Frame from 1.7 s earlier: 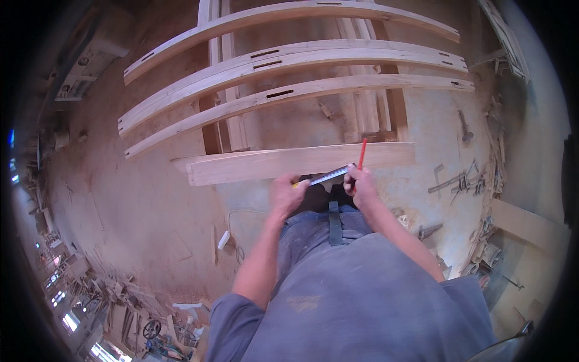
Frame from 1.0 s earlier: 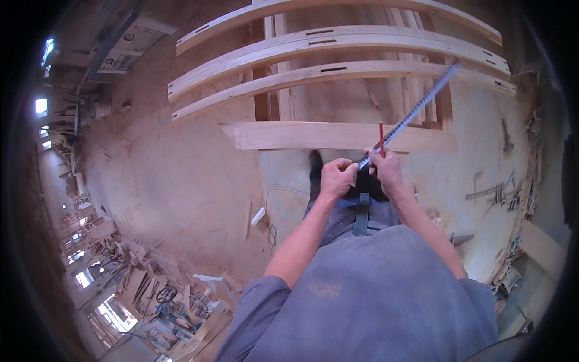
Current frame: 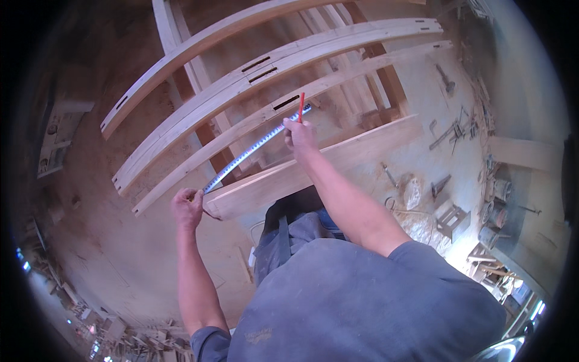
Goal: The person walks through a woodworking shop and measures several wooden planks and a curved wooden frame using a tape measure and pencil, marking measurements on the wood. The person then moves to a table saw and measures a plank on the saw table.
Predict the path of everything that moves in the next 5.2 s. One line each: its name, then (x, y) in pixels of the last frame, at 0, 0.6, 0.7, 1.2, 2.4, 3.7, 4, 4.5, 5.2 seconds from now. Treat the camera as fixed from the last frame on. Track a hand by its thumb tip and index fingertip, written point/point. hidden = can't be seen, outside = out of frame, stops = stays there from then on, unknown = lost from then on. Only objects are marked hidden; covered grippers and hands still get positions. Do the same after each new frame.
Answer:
yellow tape measure: (193, 196) (185, 172) (186, 171) (187, 169) (188, 165) stops
red pencil: (301, 108) (292, 104) (290, 105) (290, 102) (290, 106) (284, 104) stops
left hand: (200, 192)/(196, 194) (194, 169)/(190, 170) (195, 168)/(192, 168) (196, 164)/(193, 166) stops
right hand: (284, 119)/(288, 126) (276, 115)/(279, 126) (274, 117)/(279, 125) (275, 114)/(280, 121) (273, 117)/(277, 125) stops

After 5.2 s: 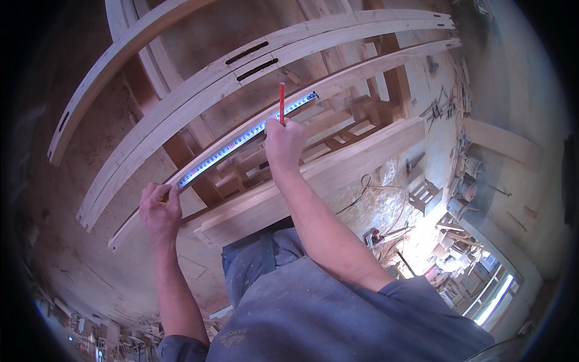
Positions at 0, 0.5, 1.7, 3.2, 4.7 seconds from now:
yellow tape measure: (165, 197) (166, 198) (168, 194) (137, 232) (134, 225)
red pencil: (282, 103) (283, 105) (286, 100) (359, 67) (351, 56)
left hand: (173, 188)/(171, 191) (174, 190)/(172, 192) (177, 186)/(173, 189) (117, 245)/(116, 243) (114, 241)/(114, 244)
right hand: (272, 122)/(269, 133) (274, 122)/(271, 134) (275, 120)/(276, 132) (341, 81)/(342, 88) (337, 77)/(338, 85)

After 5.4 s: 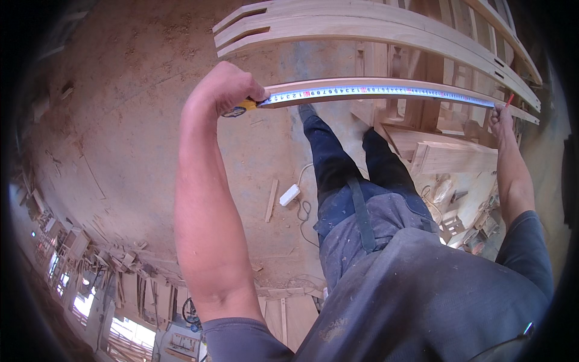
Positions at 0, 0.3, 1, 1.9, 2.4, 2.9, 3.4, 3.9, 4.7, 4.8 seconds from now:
yellow tape measure: (241, 108) (239, 108) (239, 110) (256, 104) (442, 185) (441, 233) (428, 251) (446, 237) (456, 218) (463, 218)
red pencil: (509, 100) (509, 100) (509, 100) (489, 133) (470, 157) (453, 235) (436, 257) (451, 240) (454, 225) (460, 225)
wide wooden plank with tenon ends: (463, 159) (463, 159) (463, 159) (463, 159) (463, 159) (471, 149) (475, 140) (492, 169) (521, 179) (523, 187)
left hand: (264, 96)/(253, 97) (263, 96)/(254, 96) (261, 97)/(252, 98) (254, 99)/(242, 104) (446, 168)/(438, 170) (455, 170)/(472, 145) (460, 159)/(476, 130) (487, 193)/(494, 160) (520, 185)/(528, 176) (522, 191)/(530, 185)
right hand: (494, 103)/(496, 107) (495, 103)/(496, 107) (493, 103)/(495, 107) (485, 96)/(483, 100) (469, 160)/(457, 164) (450, 229)/(446, 229) (433, 252)/(431, 251) (450, 235)/(449, 233) (457, 218)/(457, 215) (462, 221)/(463, 218)

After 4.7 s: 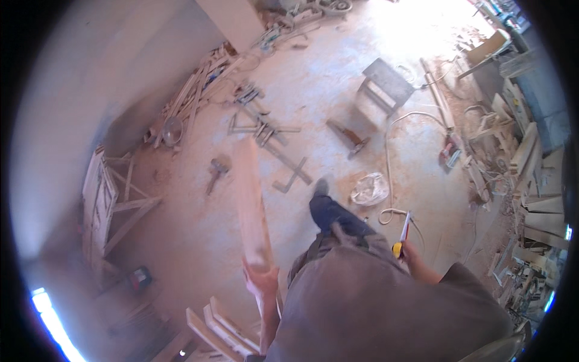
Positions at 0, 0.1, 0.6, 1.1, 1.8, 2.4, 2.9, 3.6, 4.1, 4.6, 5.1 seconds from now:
yellow tape measure: (398, 250) (391, 234) (394, 137) (410, 71) (428, 13) (446, 18) (451, 11) (453, 8) (456, 7) (464, 0) (472, 3)
red pencil: (406, 232) (400, 217) (404, 123) (423, 62) (429, 10) (449, 18) (450, 9) (460, 10) (460, 7) (469, 3) (477, 6)
wide wooden plank with tenon ends: (256, 240) (252, 224) (272, 110) (327, 30) (387, 6) (431, 20) (442, 6) (447, 1) outside (458, 2) (463, 4)
left hand: (275, 269)/(242, 259) (269, 246)/(236, 233) (275, 103)/(263, 86) (341, 11)/(351, 6) outside outside outside outside outside outside outside
right hand: (397, 244)/(394, 248) (395, 223)/(391, 227) (395, 129)/(394, 131) (411, 65)/(408, 69) (425, 11)/(423, 13) (445, 16)/(443, 16) (447, 9)/(444, 8) (453, 8)/(452, 8) (454, 5)/(453, 5) (464, 0)/(463, 0) (473, 3)/(473, 3)

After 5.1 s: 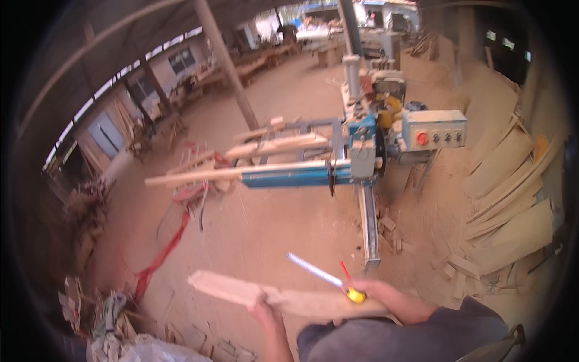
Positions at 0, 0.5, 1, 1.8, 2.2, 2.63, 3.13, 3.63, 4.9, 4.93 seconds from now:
yellow tape measure: (356, 295) (304, 184) (298, 153) (255, 163) (267, 167) (337, 163) stops
red pencil: (346, 271) (297, 163) (295, 140) (251, 168) (257, 167) (329, 164) (329, 163) (324, 154) (321, 163) (321, 163)
wide wooden plank with tenon ends: (289, 300) (280, 208) (284, 187) (295, 192) (295, 192) (295, 192) (289, 191) (285, 195) stops
left hand: (266, 294)/(258, 286) (235, 190)/(238, 188) (249, 159)/(252, 161) (224, 167)/(222, 165) (226, 168)/(225, 168) (275, 163)/(277, 156) (302, 162)/(301, 158) (305, 163)/(302, 157) stops
right hand: (342, 287)/(345, 291) (292, 174)/(295, 179) (292, 147)/(294, 150) (256, 166)/(257, 167) (265, 166)/(267, 167) (334, 164)/(337, 165) (334, 162)/(338, 163) (320, 148)/(316, 158) (314, 160)/(315, 159) (314, 160)/(315, 159)

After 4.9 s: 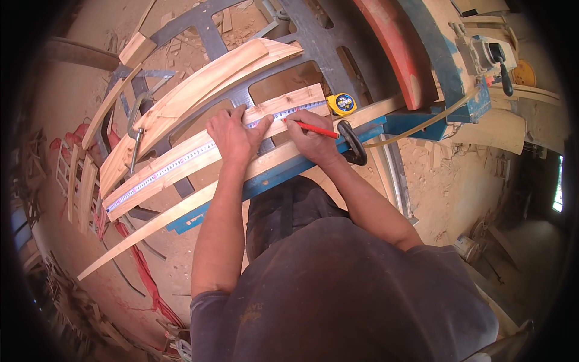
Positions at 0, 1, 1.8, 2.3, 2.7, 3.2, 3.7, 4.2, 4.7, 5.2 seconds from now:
yellow tape measure: (341, 104) (343, 105) (335, 102) (330, 105) (329, 104) (320, 99) (234, 130) (200, 106) hidden hidden
red pencil: (316, 129) (317, 130) (326, 111) (331, 111) (331, 111) (321, 115) (245, 138) (207, 116) (161, 137) (123, 166)
metal triangle square: (147, 85) (147, 85) (147, 85) (147, 85) (147, 85) (147, 85) (147, 85) (146, 88) (93, 144) (46, 203)
left hand: (269, 120)/(244, 109) (269, 120)/(244, 109) (269, 120)/(244, 108) (266, 125)/(243, 109) (252, 146)/(234, 120) (224, 158)/(217, 125) (130, 131)/(123, 126) (134, 96)/(136, 96) (99, 152)/(99, 154) (81, 199)/(67, 192)
right hand: (291, 122)/(291, 121) (292, 122)/(291, 121) (321, 106)/(324, 95) (326, 104)/(325, 102) (327, 103)/(327, 102) (318, 105)/(315, 102) (235, 135)/(234, 133) (198, 113)/(195, 102) (159, 131)/(150, 123) (125, 169)/(118, 157)

